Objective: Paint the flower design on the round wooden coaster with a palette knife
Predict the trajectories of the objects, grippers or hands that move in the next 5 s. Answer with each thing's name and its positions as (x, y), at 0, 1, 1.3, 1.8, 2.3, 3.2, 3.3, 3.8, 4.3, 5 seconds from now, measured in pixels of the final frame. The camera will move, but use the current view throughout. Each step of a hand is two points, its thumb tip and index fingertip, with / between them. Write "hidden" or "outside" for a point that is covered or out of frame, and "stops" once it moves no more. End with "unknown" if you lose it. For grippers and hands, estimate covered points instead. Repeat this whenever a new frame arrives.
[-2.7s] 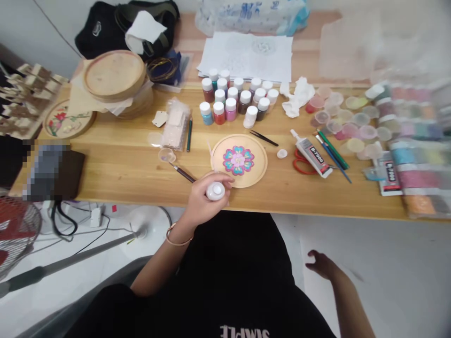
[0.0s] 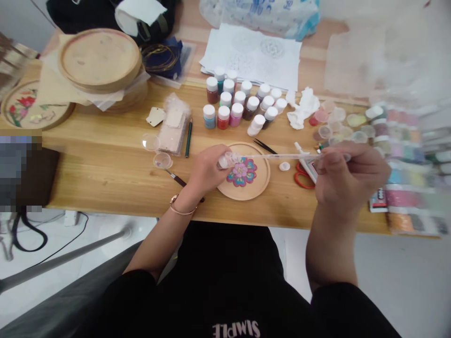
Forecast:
small clear bottle: (226, 161) (210, 149) (212, 150) (219, 157) (220, 158) (224, 167) (224, 167) (224, 167) (220, 165) (234, 173)
clear plastic pipette: (289, 156) (294, 161) (271, 156) (231, 134) (216, 136) (195, 148) stops
left hand: (230, 164)/(231, 156) (221, 151)/(215, 150) (222, 152)/(216, 152) (232, 159)/(225, 160) (233, 161)/(226, 160) (238, 172)/(233, 169) (237, 172)/(232, 169) (237, 172)/(231, 169) (235, 171)/(228, 168) (249, 179)/(242, 175)
right hand: (326, 151)/(324, 154) (302, 172)/(307, 167) (280, 166)/(282, 159) (253, 144)/(245, 137) (239, 141)/(229, 138) (216, 137)/(210, 140) (215, 137)/(211, 140) (214, 135)/(213, 142) (223, 132)/(215, 135) (283, 174)/(278, 170)

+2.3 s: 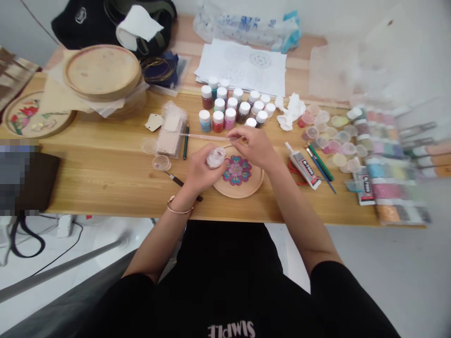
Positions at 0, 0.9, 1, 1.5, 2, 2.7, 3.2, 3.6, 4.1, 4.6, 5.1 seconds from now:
small clear bottle: (216, 158) (220, 165) (220, 165) (219, 166) (215, 163) (229, 171) (247, 200) (245, 208) (235, 200) (228, 195) (229, 208)
clear plastic pipette: (211, 138) (192, 150) (191, 149) stops
small white bottle cap: hidden hidden hidden hidden hidden (276, 166) (271, 199) (263, 212) (243, 201) (235, 194) (241, 206)
left hand: (228, 160)/(221, 160) (233, 169)/(227, 167) (232, 169)/(227, 167) (231, 170)/(226, 167) (230, 168)/(223, 166) (243, 176)/(236, 172) (251, 201)/(252, 199) (243, 208)/(244, 207) (232, 202)/(233, 199) (226, 197)/(229, 191) (237, 205)/(239, 205)
right hand: (233, 142)/(224, 140) (211, 140)/(206, 143) (211, 139)/(207, 143) (210, 138)/(209, 145) (217, 134)/(211, 138) (275, 171)/(270, 168) (275, 201)/(264, 196) (261, 221)/(259, 215) (238, 204)/(251, 205) (225, 199)/(235, 194) (227, 213)/(249, 209)

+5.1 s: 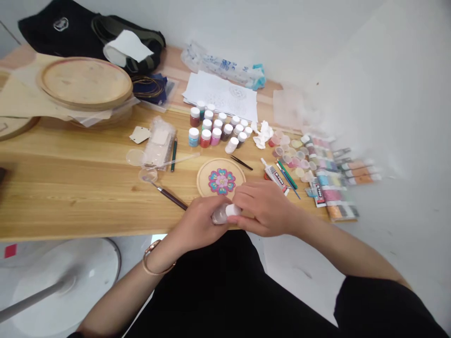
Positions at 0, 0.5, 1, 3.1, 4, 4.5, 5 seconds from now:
small clear bottle: (221, 214) (234, 204) (229, 206) hidden hidden hidden hidden
small white bottle cap: (233, 210) (244, 201) (234, 205) hidden hidden hidden hidden
round wooden coaster with pink and blue flower: (221, 181) (221, 181) (221, 181) (221, 181) (222, 182) (225, 185) (224, 192)
left hand: (228, 211)/(230, 211) (232, 202)/(234, 201) (227, 206)/(231, 198) (200, 203)/(205, 197) (212, 205)/(203, 178) (213, 210)/(204, 182) (210, 217)/(202, 186)
right hand: (225, 215)/(240, 212) (238, 197)/(253, 206) (233, 200)/(249, 214) (298, 161)/(297, 159) (245, 179)/(235, 174) (248, 180)/(238, 172) (248, 187)/(240, 180)

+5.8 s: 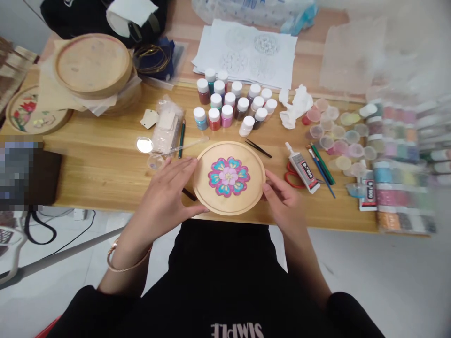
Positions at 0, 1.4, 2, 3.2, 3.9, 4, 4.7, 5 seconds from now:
left hand: (210, 203)/(204, 161) (211, 206)/(203, 160) (208, 209)/(203, 161) (209, 204)/(202, 157) (211, 210)/(203, 159) (211, 210)/(204, 159) (211, 216)/(202, 161) (211, 216)/(205, 163)
right hand: (262, 182)/(258, 169) (272, 189)/(273, 171) (269, 188)/(269, 173) (275, 191)/(279, 169) (277, 192)/(285, 171) (276, 193)/(287, 172) (276, 191)/(280, 172) (276, 190)/(281, 173)

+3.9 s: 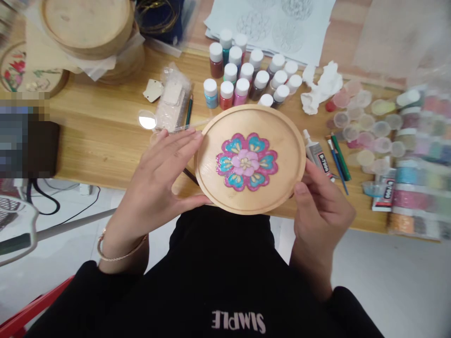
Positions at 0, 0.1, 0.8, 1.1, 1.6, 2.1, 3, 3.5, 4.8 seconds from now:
round wooden coaster with pink and blue flower: (249, 161) (250, 160) (249, 165) (248, 166) (245, 166) (241, 163) (243, 164) (259, 167) (257, 165)
left hand: (219, 196)/(215, 137) (219, 197)/(216, 137) (218, 203)/(214, 140) (218, 203)/(216, 143) (216, 200)/(214, 141) (215, 199)/(213, 140) (217, 200)/(215, 139) (226, 204)/(224, 142) (224, 205)/(222, 139)
right hand: (294, 183)/(308, 160) (293, 184)/(311, 160) (292, 181)/(300, 161) (293, 180)/(301, 162) (288, 178)/(294, 161) (283, 178)/(289, 160) (286, 178)/(292, 160) (305, 183)/(321, 165) (303, 184)/(323, 166)

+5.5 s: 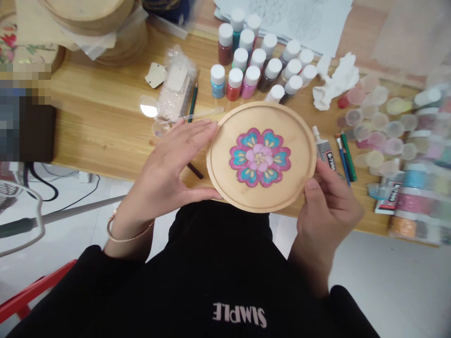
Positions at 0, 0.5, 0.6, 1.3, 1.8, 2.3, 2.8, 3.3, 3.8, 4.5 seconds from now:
left hand: (227, 196)/(234, 127) (227, 204)/(228, 129) (227, 204)/(227, 128) (225, 200)/(225, 121) (224, 195)/(226, 123) (224, 195)/(229, 121) (224, 196)/(229, 122) (224, 203)/(228, 126) (225, 205)/(227, 122) (228, 209)/(230, 125)
right hand: (304, 177)/(318, 158) (305, 177)/(316, 161) (304, 177)/(314, 161) (298, 176)/(313, 158) (300, 179)/(324, 158) (302, 180)/(332, 159) (304, 182)/(334, 161) (307, 180)/(333, 162) (309, 179)/(325, 162) (308, 179)/(325, 162)

